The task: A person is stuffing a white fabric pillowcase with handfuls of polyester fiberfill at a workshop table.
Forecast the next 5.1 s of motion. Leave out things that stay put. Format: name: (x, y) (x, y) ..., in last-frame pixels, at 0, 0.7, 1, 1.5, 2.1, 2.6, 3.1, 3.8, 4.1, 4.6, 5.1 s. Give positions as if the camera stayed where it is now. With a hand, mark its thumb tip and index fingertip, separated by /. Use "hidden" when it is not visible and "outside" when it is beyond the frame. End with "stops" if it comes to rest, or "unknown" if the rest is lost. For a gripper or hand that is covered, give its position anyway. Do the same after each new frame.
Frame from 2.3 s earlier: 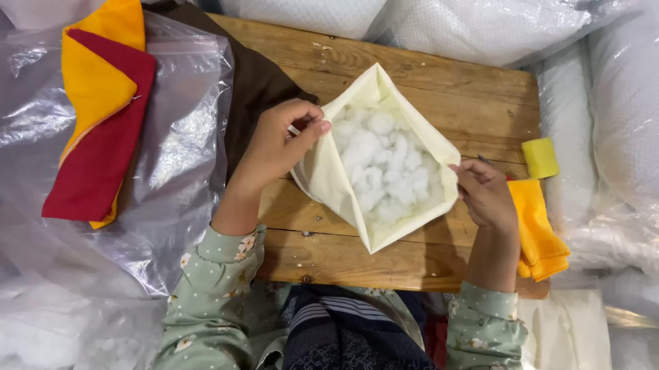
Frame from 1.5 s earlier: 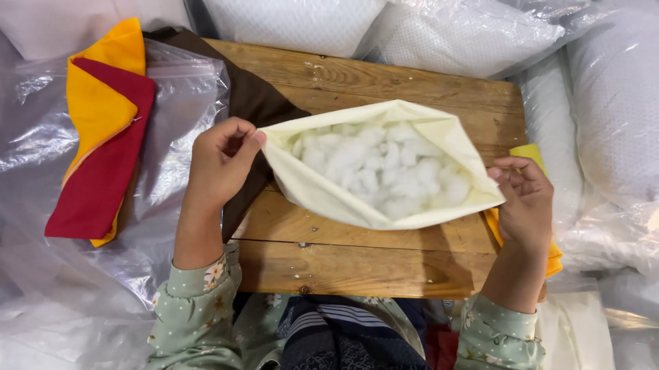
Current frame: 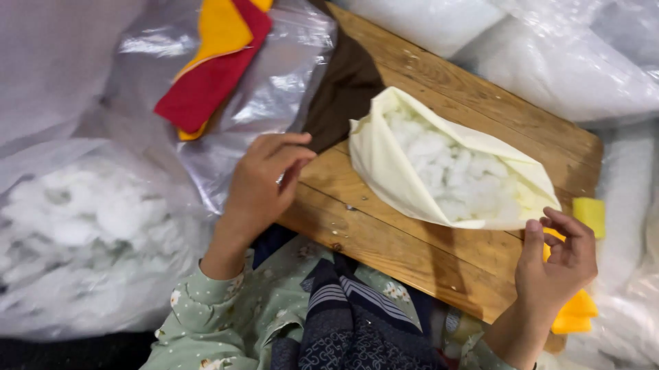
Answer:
cream-white fabric pillowcase: (448, 162) (434, 164) stops
large handful of white fiberfill: hidden hidden (108, 184) (132, 219) (120, 171) (574, 66) (496, 166) (442, 179) (437, 181) (441, 174) (428, 185)
left hand: (298, 162)/(313, 156) (132, 246)/(87, 197) (157, 240)/(112, 188) (147, 263)/(97, 195) (99, 266)/outside (505, 115)/outside (480, 166)/(519, 138) (410, 195)/(415, 174) (388, 175)/(394, 170) (397, 208)/(424, 177) (438, 158)/(483, 130)
right hand: (537, 220)/(551, 215) (122, 245)/(88, 223) (182, 246)/(147, 220) (171, 238)/(153, 219) (185, 199)/(173, 174) (508, 129)/(507, 94) (493, 190)/(492, 155) (441, 194)/(445, 173) (459, 183)/(464, 177) (469, 183)/(466, 165) (441, 184)/(434, 176)

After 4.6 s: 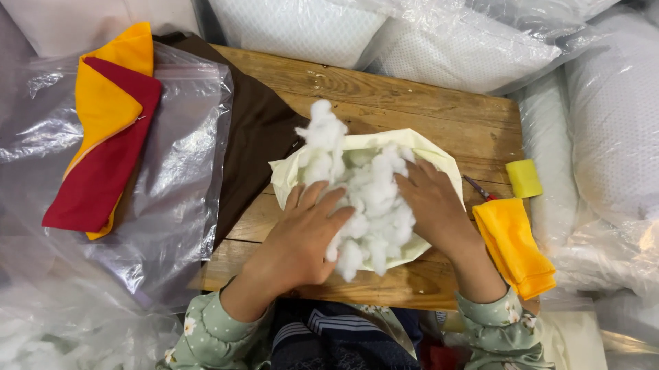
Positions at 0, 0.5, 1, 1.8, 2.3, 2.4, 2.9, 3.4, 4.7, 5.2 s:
large handful of white fiberfill: (369, 203) (363, 213) (374, 198) (375, 193) (378, 193) (370, 192) (367, 185) (370, 184) (361, 174) (359, 167)
left hand: (333, 256)/(350, 216) (357, 194)/(388, 156) (335, 191)/(331, 174) (346, 204)/(360, 170) (348, 176)/(366, 158) (346, 178)/(358, 165) (343, 169)/(344, 152) (336, 217)/(352, 148) (326, 196)/(335, 146) (355, 179)/(347, 148)
right hand: (400, 201)/(393, 184) (381, 201)/(373, 195) (413, 192)/(399, 176) (392, 197)/(388, 181) (401, 230)/(380, 167) (380, 221)/(363, 171) (417, 188)/(404, 166) (344, 213)/(343, 177) (406, 183)/(409, 159) (371, 169)/(362, 148)

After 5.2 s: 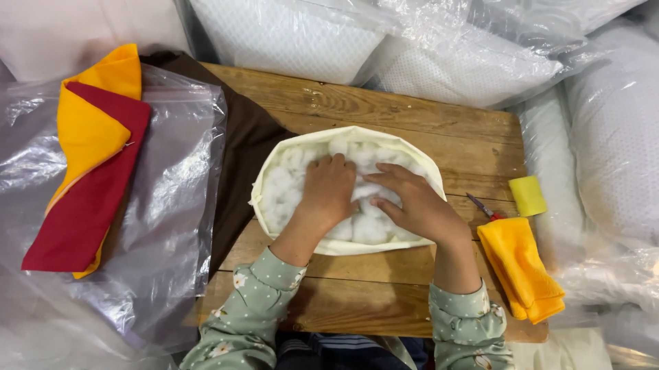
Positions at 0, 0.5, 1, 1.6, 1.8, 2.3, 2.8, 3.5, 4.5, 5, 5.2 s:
cream-white fabric pillowcase: (348, 190) (348, 190) (349, 205) (375, 181) (378, 182) (366, 183) (383, 183) (377, 177) (372, 184) (358, 181) (355, 169)
left hand: (358, 206)/(349, 173) (277, 175)/(262, 145) (268, 168)/(265, 163) (286, 151)/(291, 160) (279, 164)/(278, 164) (279, 176)/(287, 173) (295, 165)/(289, 165) (282, 160)/(284, 152) (296, 164)/(284, 147) (280, 152)/(276, 151) (250, 152)/(246, 139)
right hand: (376, 200)/(366, 178) (453, 160)/(447, 142) (437, 186)/(423, 167) (466, 167)/(466, 166) (461, 176)/(461, 175) (476, 170)/(475, 169) (450, 187)/(458, 169) (349, 202)/(342, 178) (468, 171)/(459, 172) (442, 175)/(439, 172) (444, 187)/(444, 177)

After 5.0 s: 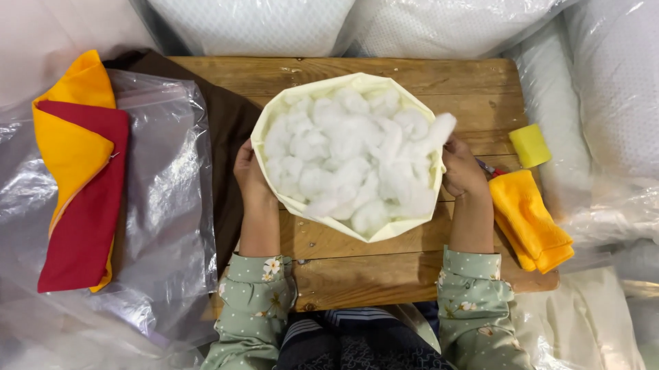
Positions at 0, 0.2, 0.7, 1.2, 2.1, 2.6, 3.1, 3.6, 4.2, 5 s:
cream-white fabric pillowcase: (348, 155) (343, 143) (330, 146) (332, 142) (323, 137) (316, 139) (312, 140) (337, 154) (337, 171) (334, 174)
left hand: (263, 138)/(260, 136) (227, 144)/(222, 130) (375, 193)/(384, 163) (351, 170)/(363, 145) (399, 163)/(409, 154) (395, 166)/(384, 168) (375, 160)/(381, 166) (411, 191)/(423, 178) (316, 214)/(326, 216) (332, 234)/(340, 235)
right hand: (434, 137)/(431, 134) (438, 149)/(437, 137) (427, 155)/(430, 145) (427, 166)/(418, 158) (394, 167)/(394, 151) (386, 169)/(391, 152) (380, 187)/(379, 180) (441, 163)/(445, 149) (421, 178)/(424, 185) (385, 178)/(398, 134)

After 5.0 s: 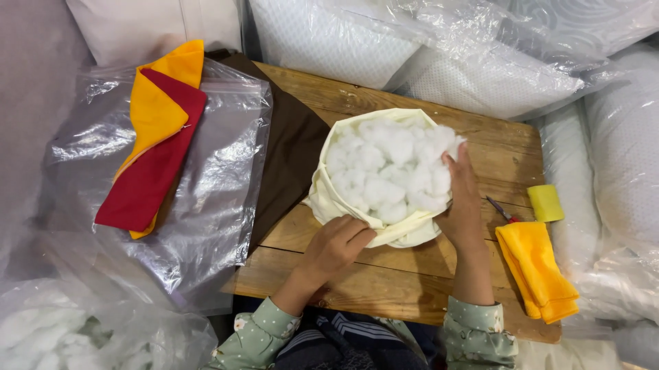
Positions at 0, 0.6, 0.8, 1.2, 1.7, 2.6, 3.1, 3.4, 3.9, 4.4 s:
cream-white fabric pillowcase: (381, 179) (404, 190) (407, 201) (404, 212) (413, 213) (408, 197) (410, 196) (416, 189) (417, 195) (414, 195)
left hand: (367, 232)/(373, 234) (331, 210)/(348, 210) (332, 224)/(350, 205) (360, 239)/(341, 242) (351, 223)/(333, 222) (375, 146)/(354, 138) (356, 145)/(372, 124) (362, 149)/(368, 122) (387, 131)/(387, 140) (388, 231)/(388, 201)
right hand: (425, 192)/(447, 155) (481, 183)/(500, 181) (461, 196)/(519, 164) (465, 200)/(470, 163) (513, 226)/(478, 216) (499, 158)/(477, 156) (503, 174)/(481, 160) (513, 185)/(509, 171) (515, 169)/(499, 162) (509, 222)/(497, 208)

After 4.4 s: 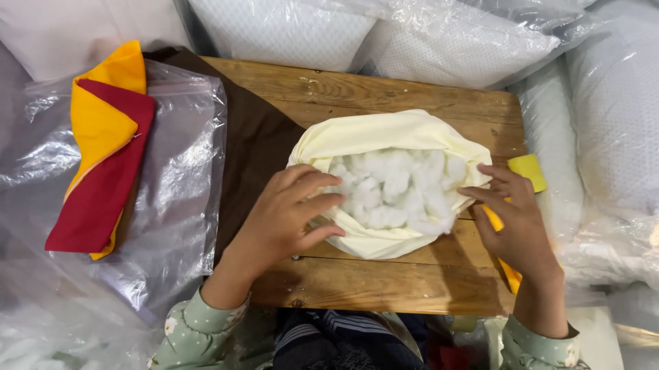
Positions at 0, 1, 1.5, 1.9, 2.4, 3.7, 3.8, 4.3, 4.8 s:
smaller handful of white fiberfill: hidden hidden hidden hidden hidden (54, 360) (61, 336) (361, 173) (397, 173)
left hand: (344, 232)/(341, 200) (371, 199)/(392, 178) (370, 199)/(382, 185) (289, 296)/(289, 284) outside outside outside (299, 271)/(260, 259) (364, 188)/(378, 186)
right hand: (478, 206)/(463, 193) (405, 209)/(389, 188) (413, 203)/(401, 184) (361, 269)/(344, 253) outside (138, 361)/(103, 300) (158, 342)/(130, 282) (357, 233)/(381, 191) (397, 217)/(412, 179)

